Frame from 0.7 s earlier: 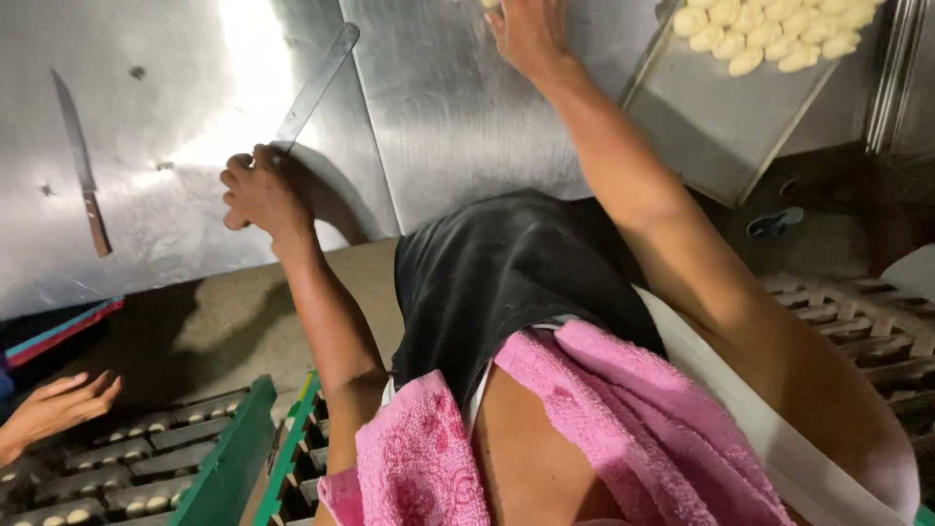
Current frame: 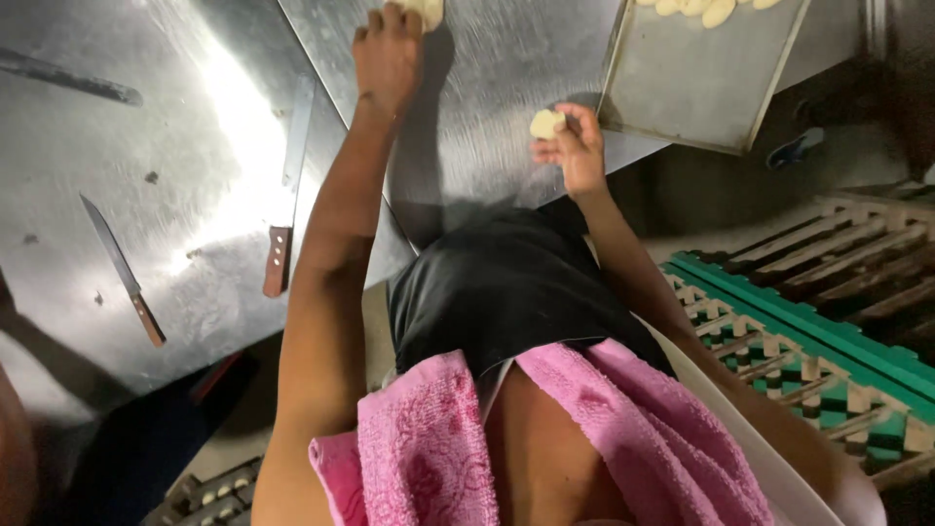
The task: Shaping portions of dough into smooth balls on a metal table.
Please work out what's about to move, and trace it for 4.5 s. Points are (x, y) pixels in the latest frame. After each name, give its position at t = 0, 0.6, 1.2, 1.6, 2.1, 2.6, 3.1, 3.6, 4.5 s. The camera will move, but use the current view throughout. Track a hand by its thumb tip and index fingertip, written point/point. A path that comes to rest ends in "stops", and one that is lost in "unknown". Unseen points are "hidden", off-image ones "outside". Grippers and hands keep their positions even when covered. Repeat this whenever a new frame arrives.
small pale dough portion: (546, 124) (517, 113) hidden hidden hidden hidden hidden hidden (419, 53)
left hand: (412, 38)/(408, 21) (421, 191)/(416, 173) (440, 129)/(436, 108) (391, 176)/(376, 161) (398, 146)/(390, 125) (369, 92)/(366, 81) (347, 140)/(338, 130) (398, 164)/(392, 145) (354, 127)/(347, 118)
right hand: (556, 124)/(560, 108) (506, 118)/(506, 101) (448, 71)/(441, 63) (463, 71)/(472, 62) (419, 75)/(407, 68) (389, 25)/(385, 11) (455, 44)/(453, 32) (455, 99)/(443, 87) (420, 54)/(412, 38)

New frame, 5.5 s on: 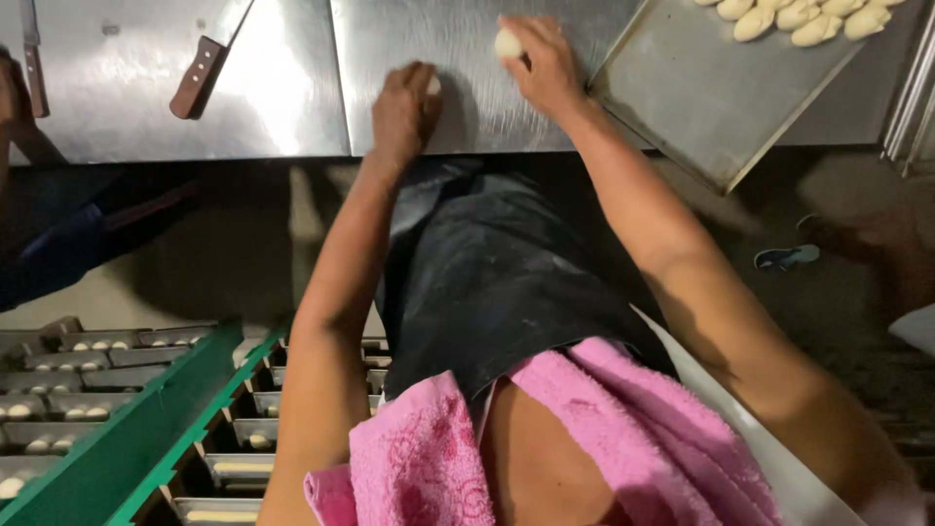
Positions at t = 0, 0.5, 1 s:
long broad knife with riveted wooden handle: (228, 25) (228, 25) outside
small pale dough portion: (508, 44) (531, 48) hidden
small pale dough portion: (430, 85) (457, 58) hidden
left hand: (439, 89)/(435, 67) (371, 46)/(334, 10) (228, 61)/(218, 49)
right hand: (507, 67)/(500, 34) (502, 59)/(526, 26) unknown

